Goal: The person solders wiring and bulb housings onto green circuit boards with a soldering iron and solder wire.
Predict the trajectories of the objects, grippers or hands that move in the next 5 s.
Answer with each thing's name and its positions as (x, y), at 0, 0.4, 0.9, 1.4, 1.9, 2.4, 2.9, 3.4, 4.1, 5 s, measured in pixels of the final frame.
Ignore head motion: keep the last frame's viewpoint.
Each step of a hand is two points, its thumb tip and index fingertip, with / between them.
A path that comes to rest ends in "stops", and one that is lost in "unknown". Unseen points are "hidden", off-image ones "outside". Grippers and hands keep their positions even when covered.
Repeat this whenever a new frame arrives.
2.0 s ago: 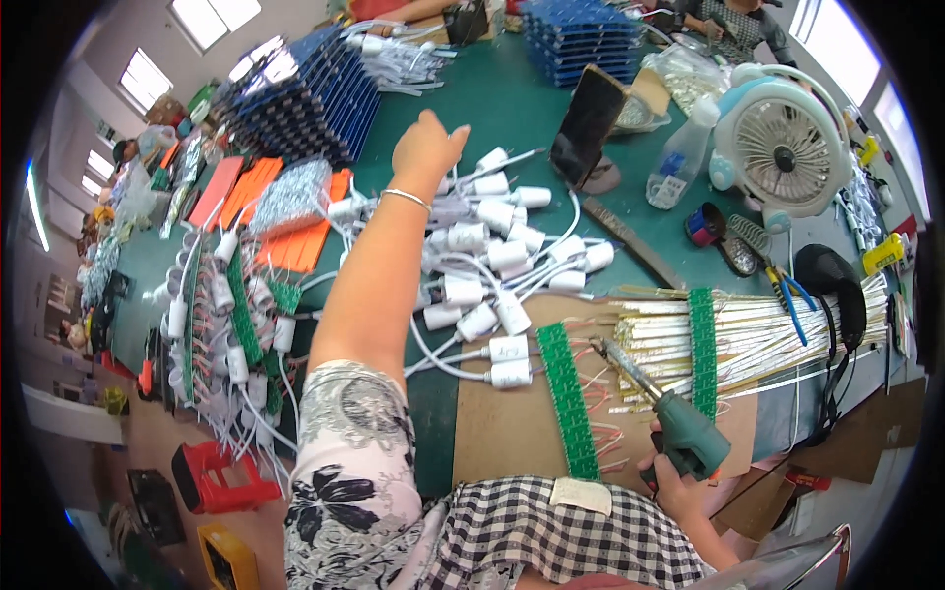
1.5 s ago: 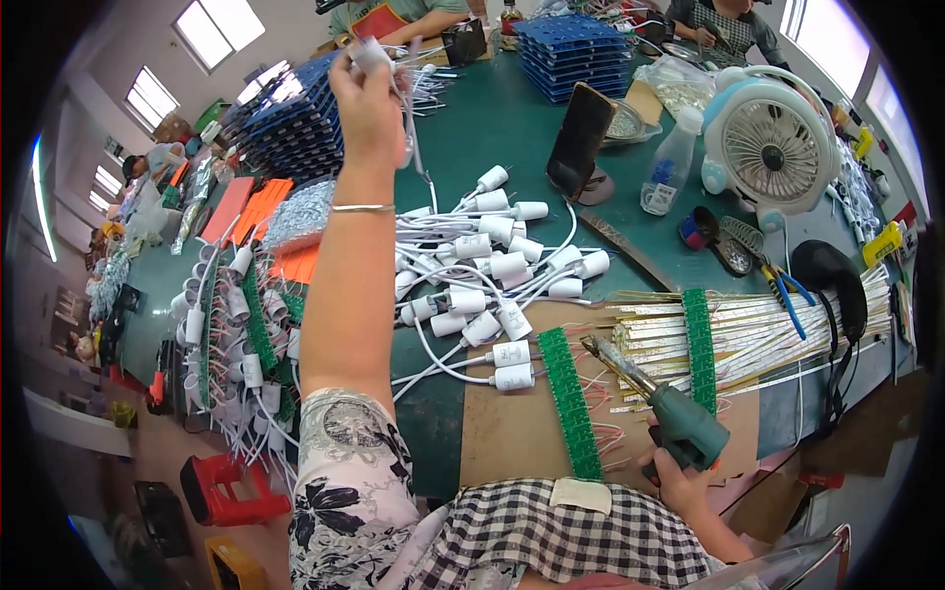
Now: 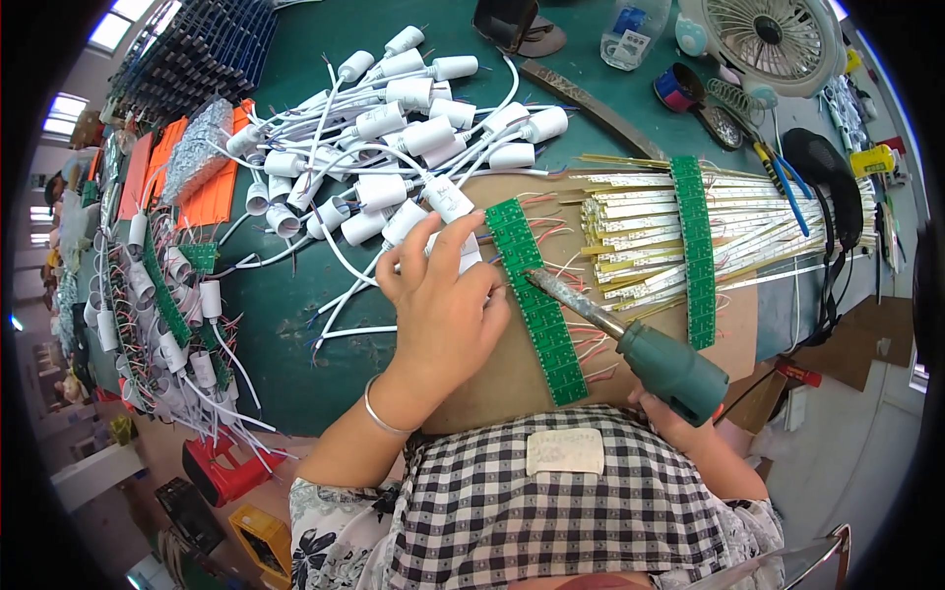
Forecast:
green soldering gun: (664, 367) (653, 366) (663, 357) (671, 354) (667, 357) (654, 359) (663, 366) (665, 358) (673, 330) (680, 346)
white bulb socket with cable: hidden hidden hidden hidden hidden hidden hidden hidden (348, 68) (483, 329)
left hand: (486, 295)/(487, 292) (488, 288)/(488, 288) (492, 286)/(487, 286) (494, 285)/(488, 284) (488, 287)/(487, 281) (490, 279)/(487, 274) (492, 280)/(488, 277) (492, 278)/(486, 275) (349, 41)/(330, 46) (492, 339)/(493, 323)
right hand: (636, 397)/(635, 372) (628, 400)/(623, 374) (636, 395)/(631, 370) (637, 389)/(638, 369) (643, 389)/(639, 355) (626, 397)/(624, 372) (628, 398)/(626, 370) (629, 394)/(632, 372) (644, 371)/(644, 329) (647, 384)/(653, 341)

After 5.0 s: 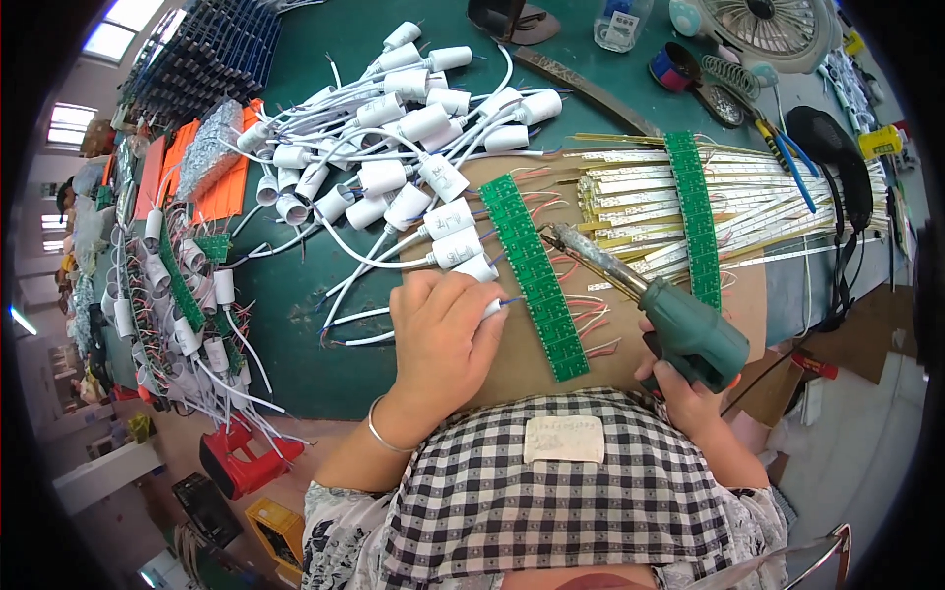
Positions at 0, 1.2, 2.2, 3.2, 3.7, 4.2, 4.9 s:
green soldering gun: (685, 327) (669, 351) (660, 357) (670, 347) (661, 351) (659, 345) (680, 331)
left hand: (494, 318)/(495, 302) (503, 274)/(498, 269) (503, 272)/(501, 263) (499, 274)/(496, 260) (496, 269)/(496, 246) (497, 269)/(497, 258) (499, 269)/(497, 259)
right hand: (653, 366)/(658, 322) (647, 378)/(642, 352) (636, 387)/(638, 358) (645, 380)/(641, 356) (635, 384)/(634, 357) (632, 384)/(635, 359) (648, 374)/(654, 319)

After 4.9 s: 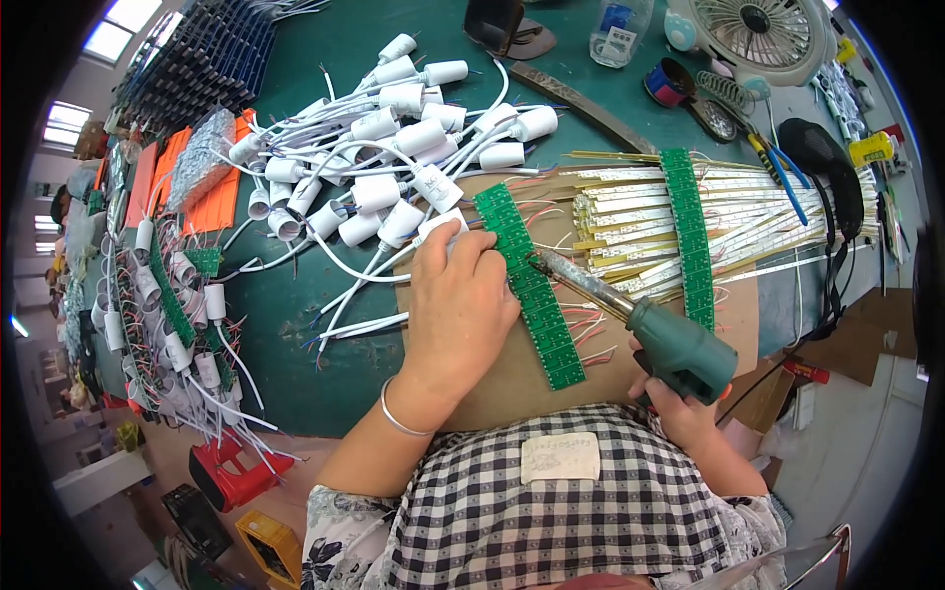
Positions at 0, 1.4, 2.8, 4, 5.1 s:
green soldering gun: (675, 345) (646, 264) (647, 266) (659, 375) (687, 345)
white bulb socket with cable: hidden (485, 313) (466, 277) (475, 279) (465, 275)
left hand: (494, 286)/(493, 276) (424, 252)/(419, 235) (489, 296)/(493, 280) (491, 295)/(498, 278) (471, 271)/(470, 238)
right hand: (643, 388)/(649, 334) (631, 309)/(611, 256) (625, 316)/(604, 266) (629, 407)/(625, 382) (653, 381)/(654, 333)

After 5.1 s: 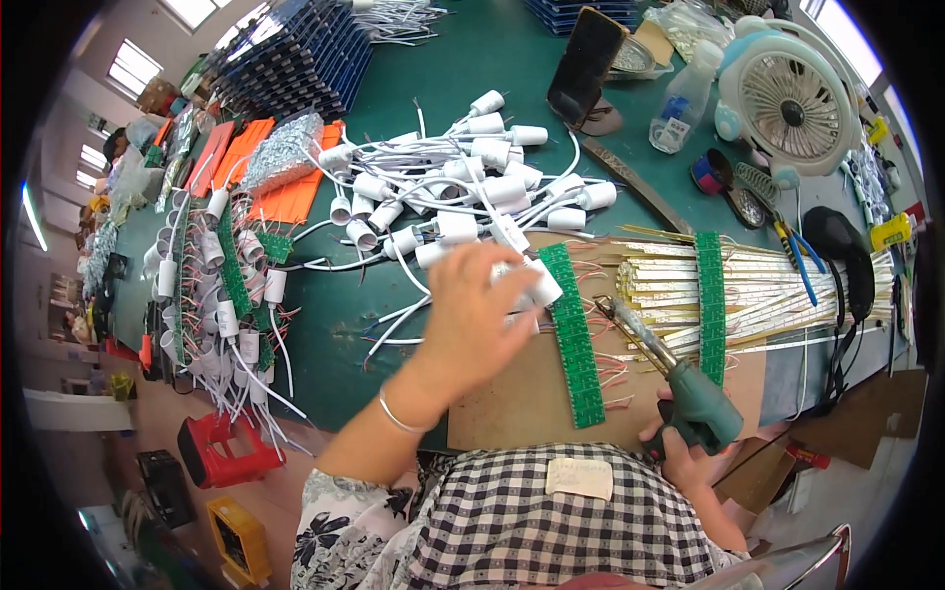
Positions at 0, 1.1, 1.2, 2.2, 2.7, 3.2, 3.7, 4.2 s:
green soldering gun: (697, 404) (691, 404) (690, 405) (695, 411) (695, 411) (685, 419) (667, 433) (658, 435)
white bulb socket with cable: hidden (510, 340) (510, 341) (520, 324) (523, 318) (526, 318) hidden hidden
left hand: (527, 310)/(534, 282) (528, 352)/(533, 341) (529, 351)/(534, 339) (533, 352)/(539, 342) (536, 347)/(540, 336) (540, 339)/(542, 335) unknown
right hand: (663, 433)/(670, 391) (653, 437)/(664, 391) (653, 439)/(664, 393) (660, 446)/(667, 400) (660, 445)/(670, 398) (653, 454)/(663, 405) (640, 458)/(638, 434) (634, 461)/(647, 419)

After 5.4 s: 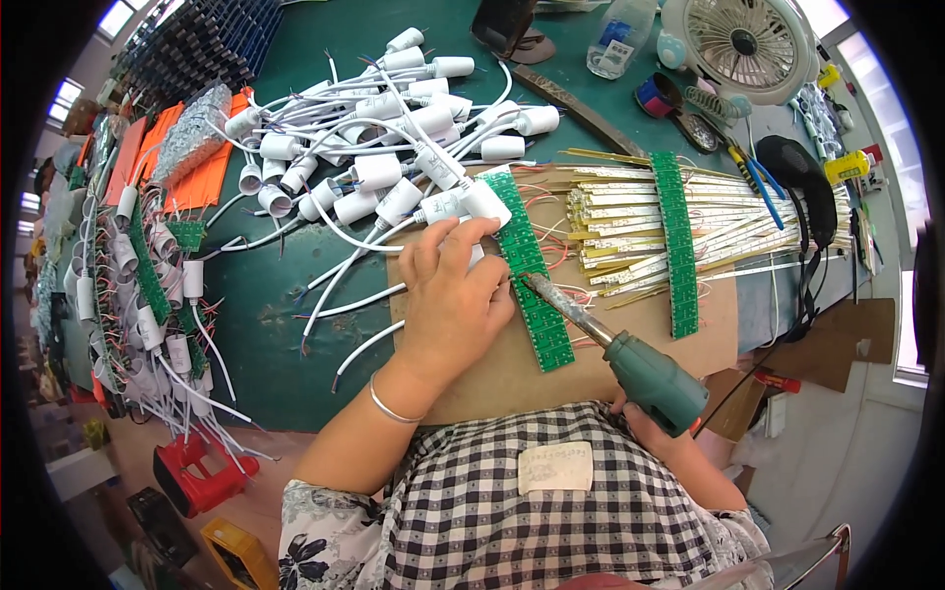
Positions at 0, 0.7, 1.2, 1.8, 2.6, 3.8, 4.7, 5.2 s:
green soldering gun: (648, 378) (649, 380) (670, 360) (677, 359) (672, 362) (674, 357) (658, 388) (655, 385)
white bulb socket with cable: hidden hidden hidden (284, 151) (154, 102) (473, 349) (487, 311) hidden
right hand: (623, 403)/(620, 372) (615, 407)/(614, 390) (635, 395)/(641, 347) (645, 390)/(652, 342) (641, 391)/(641, 363) (639, 394)/(646, 343) (624, 411)/(625, 392) (623, 409)/(621, 389)

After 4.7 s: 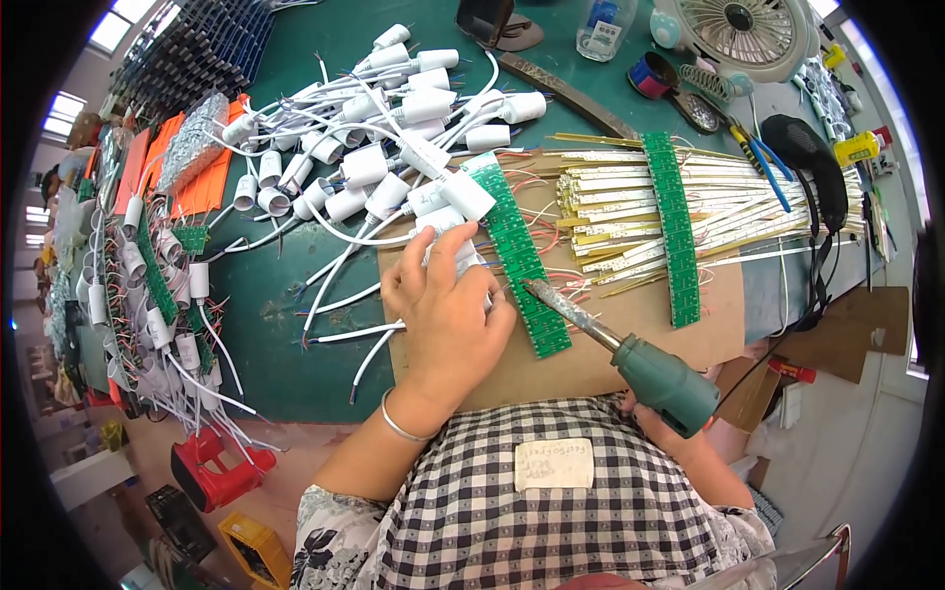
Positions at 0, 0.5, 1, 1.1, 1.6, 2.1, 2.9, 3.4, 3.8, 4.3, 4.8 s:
green soldering gun: (659, 379) (656, 376) (653, 377) (652, 377) (646, 384) (651, 376) (671, 371) (680, 349) (683, 337) (688, 338) (680, 348)
white bulb socket with cable: hidden hidden hidden hidden hidden hidden hidden hidden (358, 106) (374, 103) (429, 244)
right hand: (624, 403)/(625, 382) (623, 400)/(621, 380) (621, 402)/(619, 380) (620, 403)/(619, 379) (625, 401)/(623, 366) (619, 399)/(615, 376) (630, 392)/(625, 373) (640, 386)/(646, 335) (649, 377)/(658, 325) (650, 377)/(659, 327) (645, 383)/(652, 328)

